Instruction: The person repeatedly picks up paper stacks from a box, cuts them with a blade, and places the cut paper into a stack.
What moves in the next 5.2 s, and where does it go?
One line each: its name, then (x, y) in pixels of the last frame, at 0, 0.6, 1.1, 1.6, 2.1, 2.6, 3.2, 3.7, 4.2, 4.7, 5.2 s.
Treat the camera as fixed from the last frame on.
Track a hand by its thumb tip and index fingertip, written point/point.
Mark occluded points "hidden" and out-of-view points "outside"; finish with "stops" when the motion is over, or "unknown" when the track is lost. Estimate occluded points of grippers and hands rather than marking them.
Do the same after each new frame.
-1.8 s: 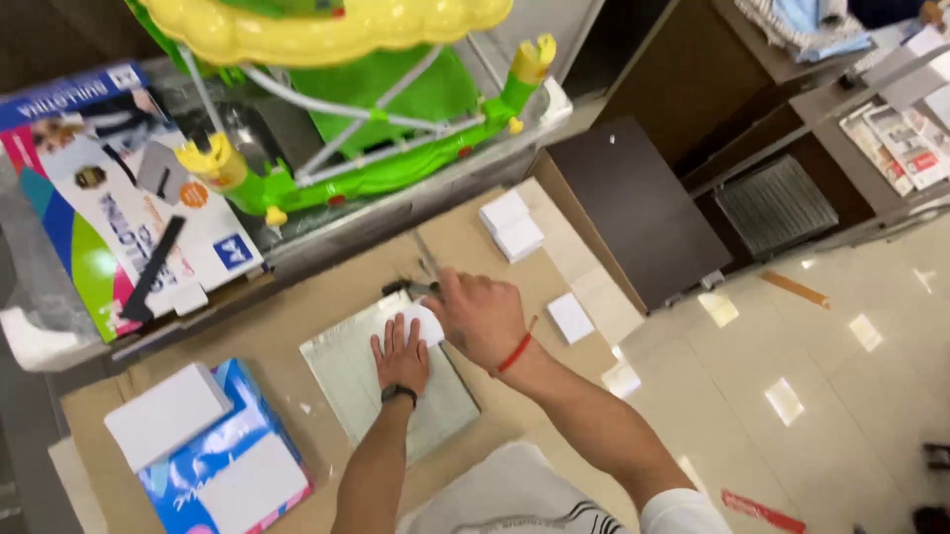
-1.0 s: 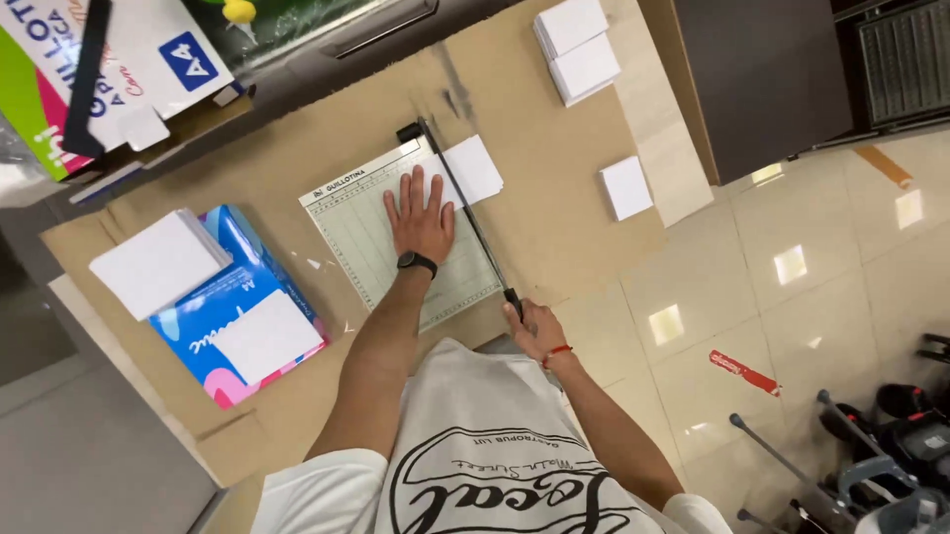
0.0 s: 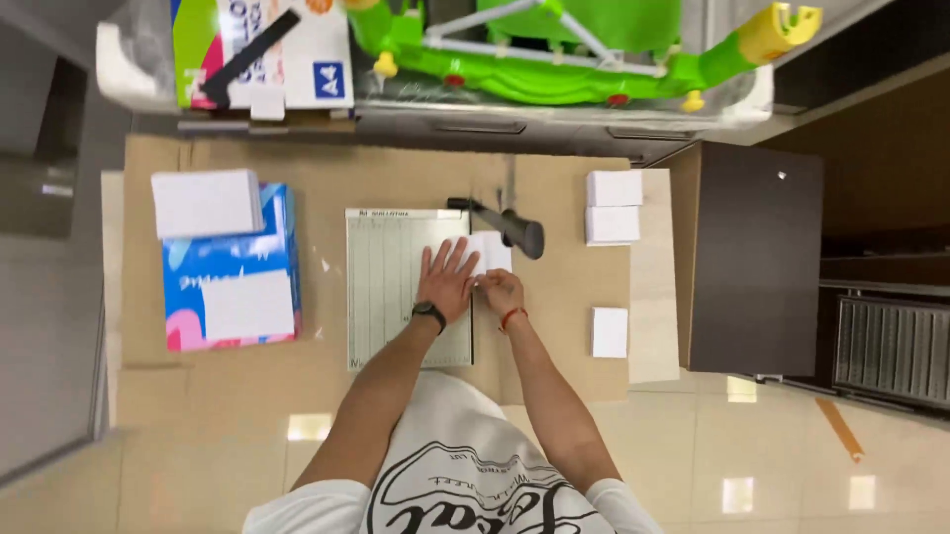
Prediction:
thin stack of white paper: (484, 254) (509, 259) stops
thin stack of white paper: (248, 304) (248, 304) (248, 304) (256, 308) (247, 310) (243, 312) (240, 313) (240, 313) (242, 323) (349, 312) (472, 300)
left hand: (478, 274)/(483, 248) (440, 322)/(425, 288) (329, 366)/(314, 342) (247, 372)/(215, 356) (253, 344)/(253, 340) (251, 342)/(260, 341) (247, 343)/(259, 341) (245, 342)/(257, 340) (257, 338)/(269, 336) (331, 325)/(338, 336) (445, 342)/(446, 346)
right hand: (476, 275)/(480, 274) (506, 282)/(516, 288) (300, 336)/(303, 330) (289, 342)/(276, 312) (287, 338)/(275, 309) (273, 343)/(267, 306) (266, 339)/(264, 306) (271, 341)/(265, 306) (251, 339)/(256, 310) (391, 340)/(390, 334) (502, 314)/(501, 314)

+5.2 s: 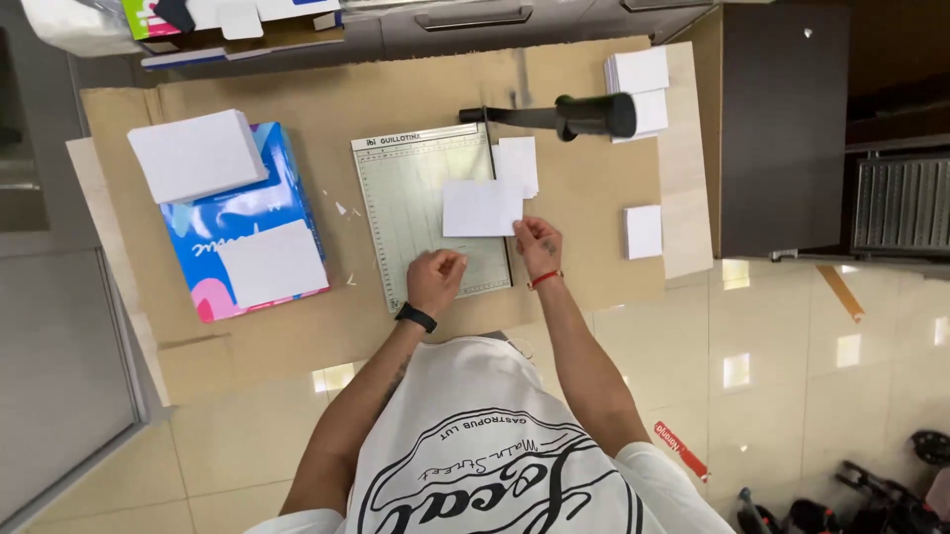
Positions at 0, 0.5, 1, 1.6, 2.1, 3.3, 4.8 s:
black guillotine blade arm: (561, 116) (561, 116) (561, 116) (561, 116) (561, 116) (514, 207) (543, 44)
thin stack of white paper: (482, 208) (492, 174) (489, 179) (496, 176) (510, 162) (515, 160) (511, 152)
left hand: (464, 254)/(465, 260) (483, 190)/(484, 167) (489, 193)/(484, 170) (494, 193)/(488, 170) (504, 179)/(502, 153) (499, 182)/(499, 158) (504, 156)/(512, 117)
right hand: (516, 219)/(515, 220) (521, 185)/(521, 188) (524, 213)/(526, 202) (531, 192)/(535, 200) (556, 170)/(568, 153) (520, 297)/(527, 322) (529, 168)/(533, 173)

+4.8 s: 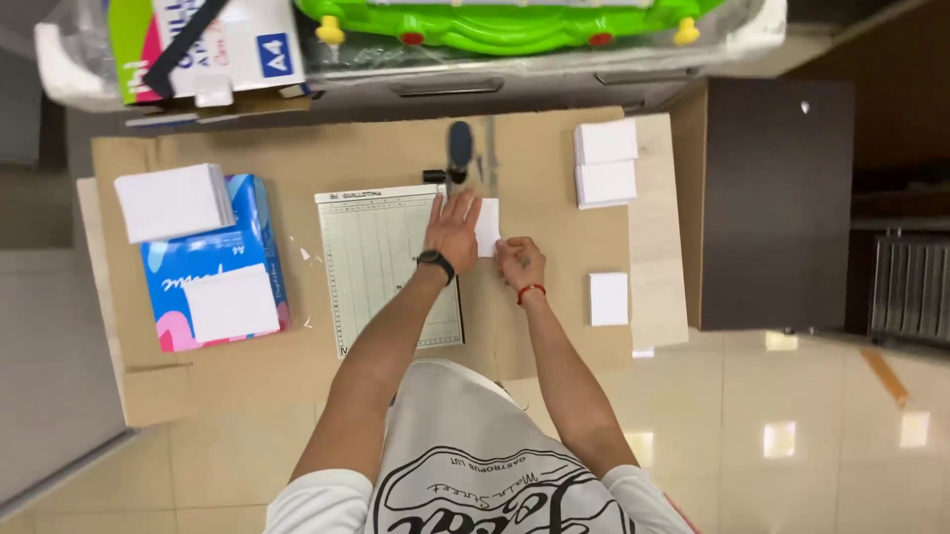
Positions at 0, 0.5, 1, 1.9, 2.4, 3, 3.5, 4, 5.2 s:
thin stack of white paper: (479, 227) (516, 281) (540, 400) (409, 303) (407, 309) (406, 306) (551, 331) (622, 307) (561, 352)
small stack of white cards: (609, 298) (609, 298) (609, 298) (609, 298) (609, 298) (609, 298) (609, 298) (623, 311) (560, 355)
left hand: (473, 230)/(481, 195) (502, 289)/(513, 250) (523, 394)/(541, 358) (390, 304)/(403, 294) (391, 300)/(407, 297) (393, 308)/(404, 299) (536, 308)/(542, 298) (612, 288)/(621, 278) (550, 352)/(545, 337)
right hand: (498, 242)/(505, 246) (551, 390)/(549, 398) (538, 403)/(542, 399) (427, 300)/(420, 290) (430, 297)/(421, 293) (423, 306)/(427, 298) (555, 343)/(549, 345) (620, 321)/(607, 335) (561, 356)/(569, 343)

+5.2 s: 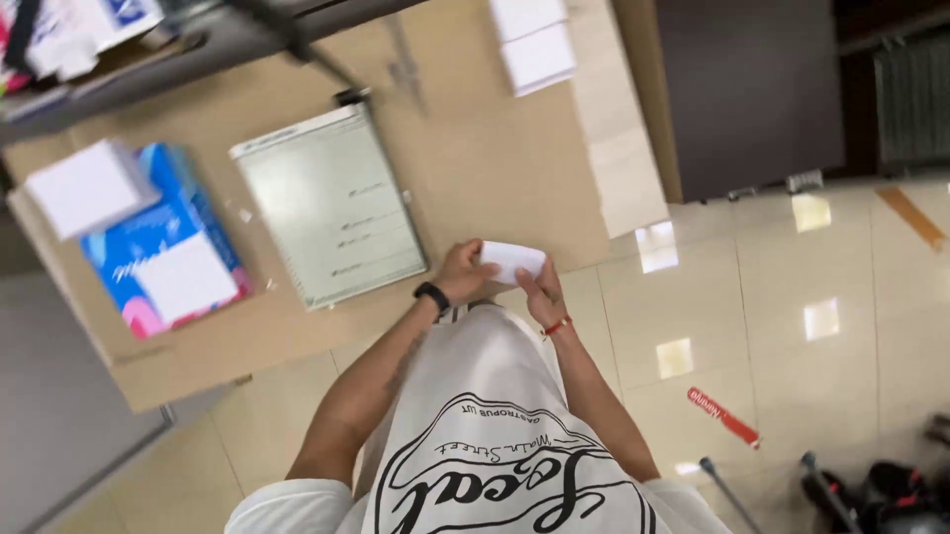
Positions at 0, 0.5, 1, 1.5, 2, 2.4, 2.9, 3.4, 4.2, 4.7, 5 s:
thin stack of white paper: (512, 263) (330, 256) (353, 252) (465, 243) (545, 141) (551, 105) stops
small stack of white cards: (512, 266) (329, 258) (352, 253) (465, 244) (545, 142) (551, 107) stops
left hand: (503, 266)/(497, 252) (317, 266)/(311, 250) (344, 262)/(343, 251) (451, 252)/(450, 249) (471, 265)/(465, 253) (459, 273)/(455, 265) (448, 274)/(449, 266) (343, 303)/(343, 290) (187, 335)/(168, 331) (181, 332)/(158, 326) (179, 335)/(158, 329)
right hand: (516, 266)/(524, 252) (359, 251)/(335, 240) (377, 249)/(382, 237) (475, 252)/(476, 256) (551, 148)/(549, 154) (559, 113)/(558, 125) (548, 128)/(557, 123) (394, 201)/(395, 205) (207, 299)/(183, 279) (199, 302)/(181, 279) (196, 310)/(169, 282)

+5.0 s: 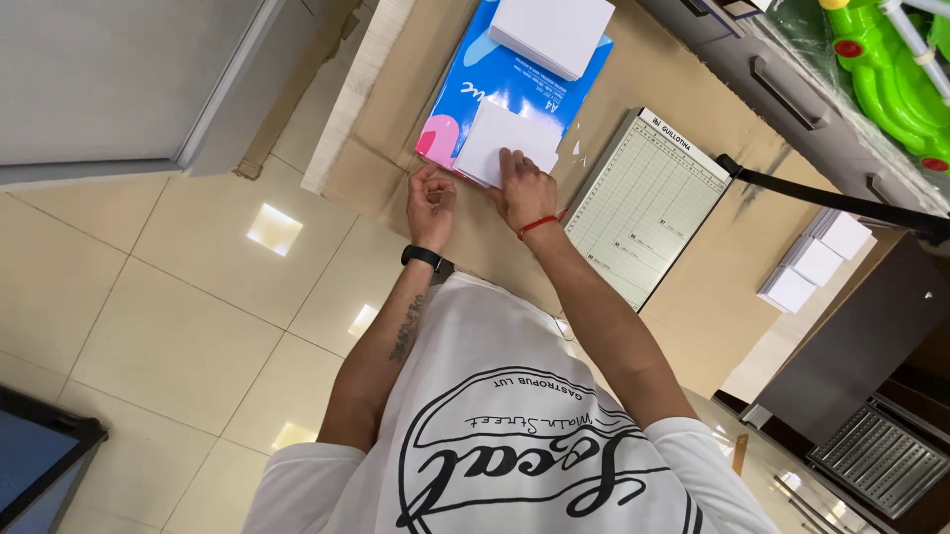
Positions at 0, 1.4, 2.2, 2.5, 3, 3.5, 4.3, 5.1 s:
thin stack of white paper: (506, 145) (498, 155) (630, 269) (626, 266) (635, 265) (694, 244) (689, 230) (690, 228)
left hand: (449, 189)/(433, 163) (456, 194)/(441, 169) (603, 244)/(620, 246) (604, 245)/(621, 245) (622, 256)/(617, 256) (684, 248)/(699, 230) (683, 242)/(696, 221) (689, 240)/(698, 218)
right hand: (490, 191)/(502, 153) (522, 164)/(522, 141) (649, 290)/(658, 279) (644, 281)/(647, 268) (651, 285)/(651, 283) (700, 260)/(696, 259) (699, 251)/(695, 249) (699, 248)/(695, 247)

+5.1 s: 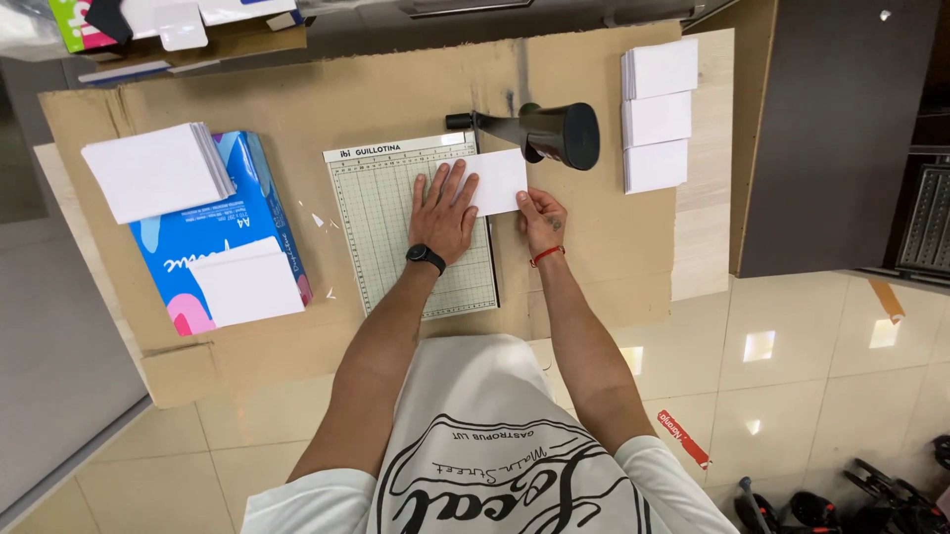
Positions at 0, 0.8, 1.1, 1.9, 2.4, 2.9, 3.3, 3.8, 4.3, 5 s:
black guillotine blade arm: (534, 131) (534, 131) (534, 131) (506, 226) (494, 224) (526, 257) (537, 97) stops
thin stack of white paper: (484, 184) (496, 181) (503, 177) (506, 169) (501, 179) (503, 176) (504, 179) (500, 170) (514, 172) (514, 172)
left hand: (477, 205)/(478, 173) (485, 202)/(485, 170) (494, 200)/(495, 167) (492, 195)/(488, 165) (491, 204)/(481, 177) (493, 199)/(487, 169) (496, 198)/(487, 167) (503, 194)/(505, 161) (484, 249)/(471, 216) (353, 326)/(353, 313)
right hand: (519, 188)/(519, 187) (524, 216)/(516, 221) (516, 216)/(517, 213) (508, 346)/(529, 316) (509, 311)/(507, 328) (569, 292)/(517, 318) (551, 161)/(514, 154) (508, 190)/(507, 186) (534, 198)/(536, 207) (297, 289)/(282, 268)

